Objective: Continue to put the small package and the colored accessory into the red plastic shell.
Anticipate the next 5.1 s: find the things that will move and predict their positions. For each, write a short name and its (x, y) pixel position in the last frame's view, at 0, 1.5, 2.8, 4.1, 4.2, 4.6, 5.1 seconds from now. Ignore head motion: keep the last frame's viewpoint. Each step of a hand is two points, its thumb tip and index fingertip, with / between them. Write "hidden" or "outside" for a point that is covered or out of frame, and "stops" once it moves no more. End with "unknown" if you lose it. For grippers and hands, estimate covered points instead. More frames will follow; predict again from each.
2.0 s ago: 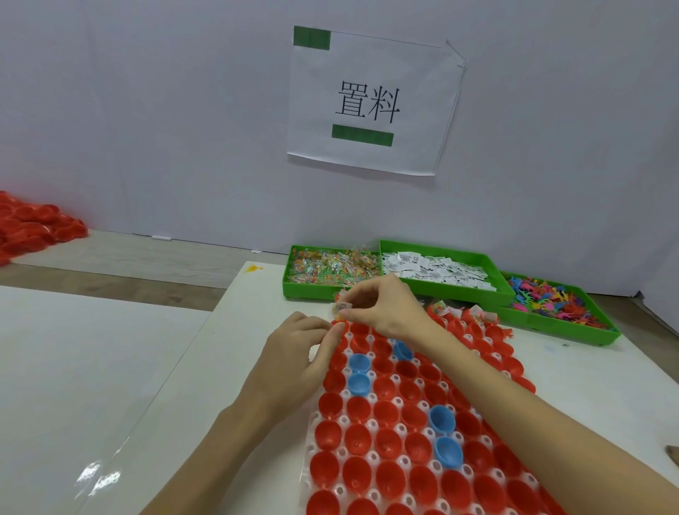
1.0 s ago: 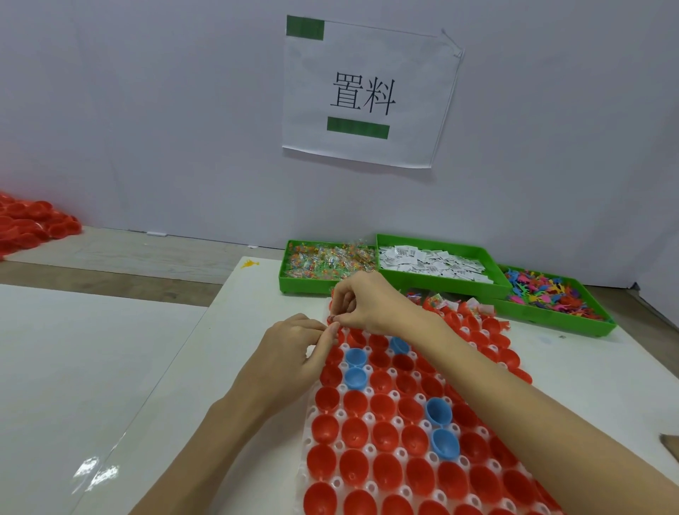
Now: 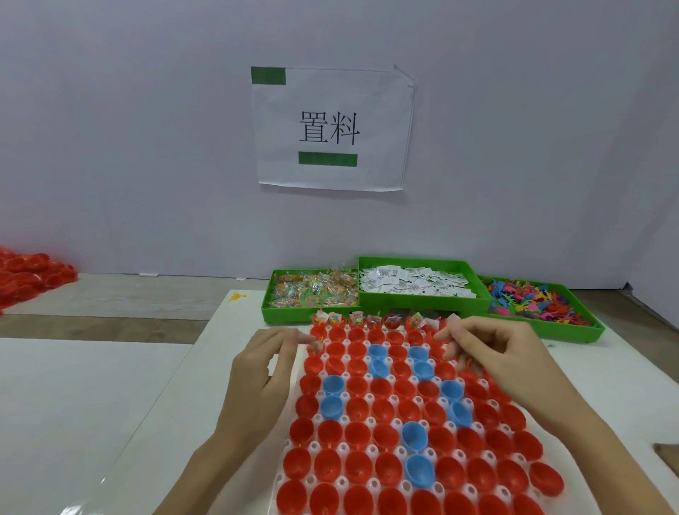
small clear packet: hidden (304, 288) (343, 359) (386, 395) (383, 392) (370, 384) (369, 387)
small white printed packet: hidden hidden hidden (387, 387) (385, 382) (364, 379) (365, 381)
left hand: (290, 337)/(312, 339) (309, 292)/(306, 278) (343, 366)/(345, 355) (383, 398)/(380, 362) (382, 398)/(384, 358) (367, 385)/(365, 370) (368, 387)/(365, 374)
right hand: (450, 327)/(438, 337) (459, 324)/(446, 338) (410, 280)/(408, 255) (391, 379)/(382, 375) (408, 355)/(397, 357) (506, 300)/(511, 301) (497, 307)/(520, 315)

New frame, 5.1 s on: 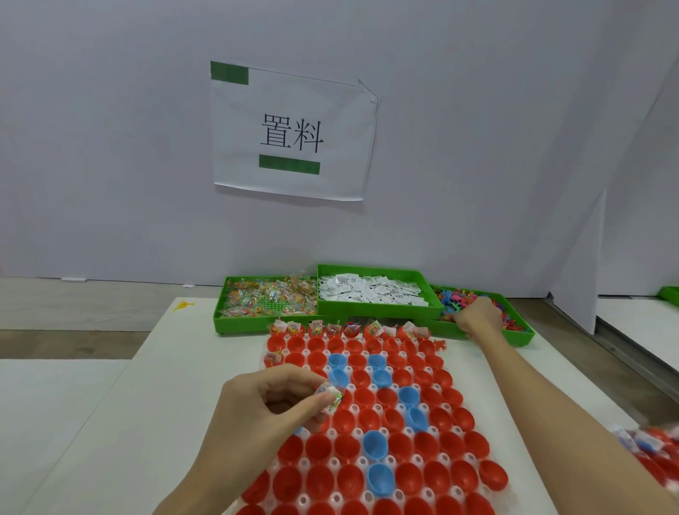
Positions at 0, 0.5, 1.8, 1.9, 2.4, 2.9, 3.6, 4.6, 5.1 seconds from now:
small clear packet: (333, 400) (336, 395) (344, 395) (342, 395) (308, 330) (290, 353) (287, 356) (292, 362) (292, 362)
small white printed packet: (329, 394) (330, 389) (347, 391) (343, 392) (310, 325) (291, 350) (289, 353) hidden hidden
pink plastic accessory: hidden (440, 294) (354, 393) (349, 394) hidden hidden hidden (304, 356) (304, 356)
left hand: (332, 400)/(329, 387) (334, 396)/(323, 389) (331, 400)/(343, 379) (330, 403)/(341, 387) (275, 412)/(296, 394) (274, 395)/(304, 384) (278, 395)/(304, 384) (278, 392)/(306, 380) (267, 378)/(297, 382)
right hand: (446, 315)/(466, 323) (438, 298)/(441, 298) (341, 402)/(330, 386) (336, 401)/(325, 390) (301, 339)/(306, 327) (290, 355)/(289, 348) (290, 357)/(291, 351) (344, 311)/(335, 324) (426, 327)/(408, 344)

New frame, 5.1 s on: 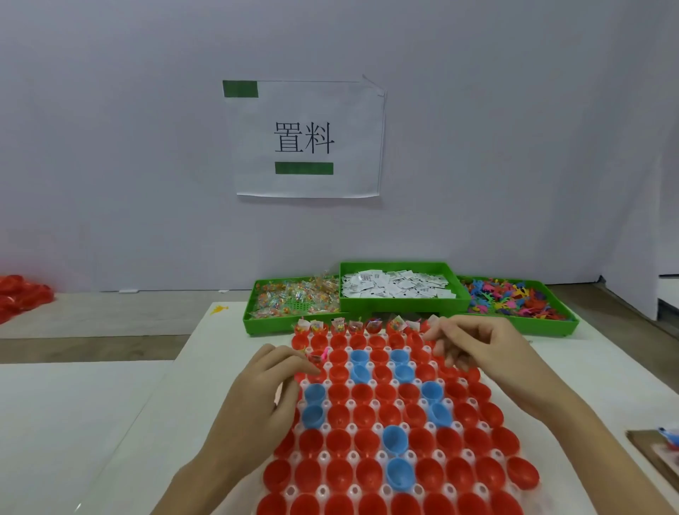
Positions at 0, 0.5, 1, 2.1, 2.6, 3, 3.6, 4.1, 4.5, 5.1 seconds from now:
small clear packet: hidden hidden (317, 273) (332, 371) (328, 370) (332, 374) (334, 375) (344, 374) (347, 374) (335, 371)
small white printed packet: hidden hidden hidden hidden hidden (395, 288) (412, 279) (354, 368) (346, 371) (333, 370)
left hand: (287, 374)/(315, 377) (317, 281)/(327, 270) (310, 277)/(314, 274) (338, 383)/(343, 365) (338, 381)/(345, 365) (339, 388)/(345, 370) (339, 384)/(341, 371) (345, 382)/(346, 365) (343, 386)/(343, 362) (338, 390)/(344, 361)
right hand: (441, 320)/(424, 337) (434, 320)/(421, 339) (433, 323)/(422, 344) (389, 282)/(395, 279) (387, 292)/(397, 290) (395, 288)/(400, 282) (406, 280)/(412, 281) (355, 374)/(352, 371) (380, 356)/(364, 350) (468, 303)/(470, 295)

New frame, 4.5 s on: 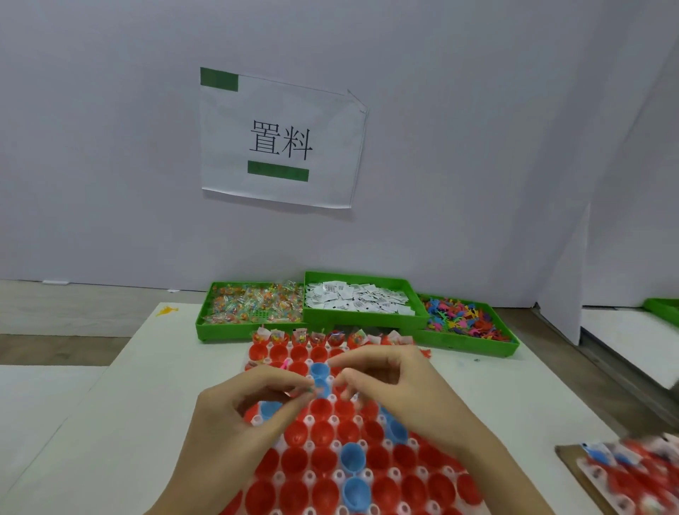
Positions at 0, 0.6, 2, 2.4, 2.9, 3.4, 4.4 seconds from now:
small clear packet: (315, 391) (303, 388) (311, 399) (294, 378) (301, 355) (295, 368) (298, 369)
small white printed packet: (313, 387) (299, 385) (313, 395) (294, 375) (299, 352) (296, 366) hidden
blue plastic accessory: hidden hidden (324, 370) (300, 367) (309, 346) (297, 362) hidden
left hand: (308, 403)/(311, 378) (302, 407)/(312, 376) (310, 405)/(315, 383) (294, 385)/(292, 369) (298, 395)/(310, 385) (298, 405)/(311, 401) (296, 401)/(316, 391)
right hand: (346, 372)/(331, 365) (427, 320)/(429, 313) (327, 379)/(324, 369) (299, 382)/(294, 370) (300, 358)/(304, 345) (293, 373)/(294, 364) (372, 340)/(360, 348)

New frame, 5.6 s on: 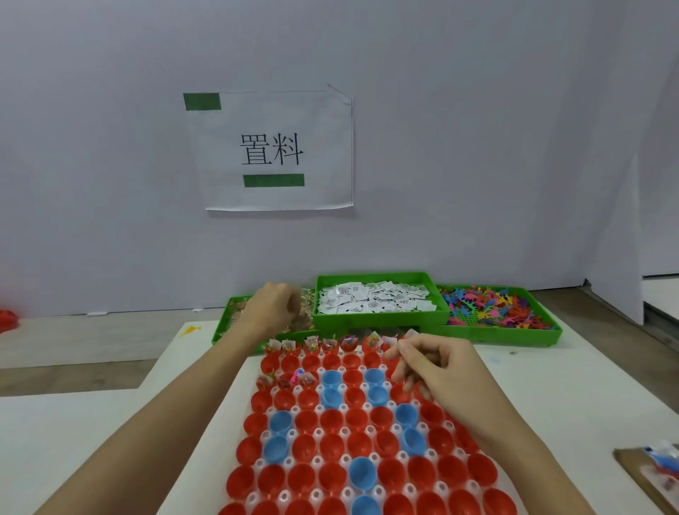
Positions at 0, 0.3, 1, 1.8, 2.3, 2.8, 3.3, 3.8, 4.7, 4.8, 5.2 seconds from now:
small clear packet: hidden (273, 308) (283, 387) (281, 399) (298, 421) (316, 427) (305, 424) (301, 423) (308, 431) (312, 431) (316, 430)
small white printed packet: hidden hidden hidden (366, 285) (337, 384) (320, 410) (302, 415) (297, 415) (302, 423) (307, 423) (315, 424)
left hand: (292, 314)/(294, 311) (273, 314)/(271, 306) (283, 397)/(281, 390) (282, 396)/(280, 391) (299, 416)/(297, 400) (308, 426)/(304, 413) (303, 423)/(307, 403) (302, 420)/(304, 404) (308, 427)/(308, 411) (308, 428)/(309, 410) (313, 431)/(315, 412)
right hand: (401, 342)/(387, 360) (404, 343)/(390, 361) (370, 303)/(361, 299) (361, 287)/(364, 286) (315, 395)/(316, 379) (329, 413)/(304, 394) (413, 316)/(398, 312) (460, 320)/(451, 308) (328, 413)/(319, 410) (321, 426)/(306, 430) (320, 442)/(307, 431)

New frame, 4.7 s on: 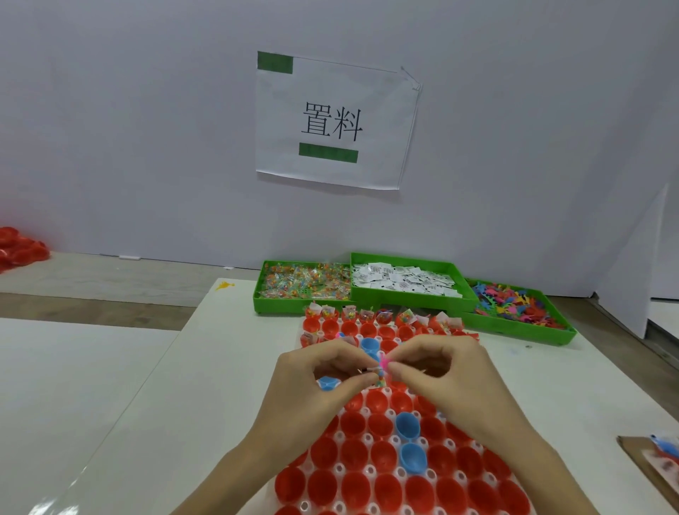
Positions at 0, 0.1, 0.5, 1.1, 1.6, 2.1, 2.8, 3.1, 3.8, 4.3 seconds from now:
small clear packet: (379, 379) (379, 380) (383, 380) (370, 335) (368, 343) stops
small white printed packet: (372, 372) (374, 374) (380, 375) (370, 332) (368, 341) (368, 344) hidden hidden hidden hidden
pink plastic accessory: (385, 363) (381, 371) hidden hidden hidden hidden (373, 338) stops
small clear packet: hidden hidden hidden hidden hidden hidden hidden hidden (334, 283) (345, 349)
left hand: (377, 376)/(379, 363) (377, 377)/(379, 362) (379, 381)/(383, 365) (376, 380)/(386, 359) (378, 385)/(384, 365) (376, 385)/(382, 367) (334, 319)/(345, 324) (316, 273)/(321, 271) (332, 295)/(340, 278) (339, 358)/(342, 346)
right hand: (389, 368)/(384, 364) (383, 378)/(373, 379) (383, 391)/(371, 380) (368, 339)/(368, 332) (365, 338)/(366, 339) (367, 342)/(370, 341) (470, 312)/(451, 322) (463, 311)/(446, 324) (474, 309)/(459, 319) (437, 306)/(425, 303)

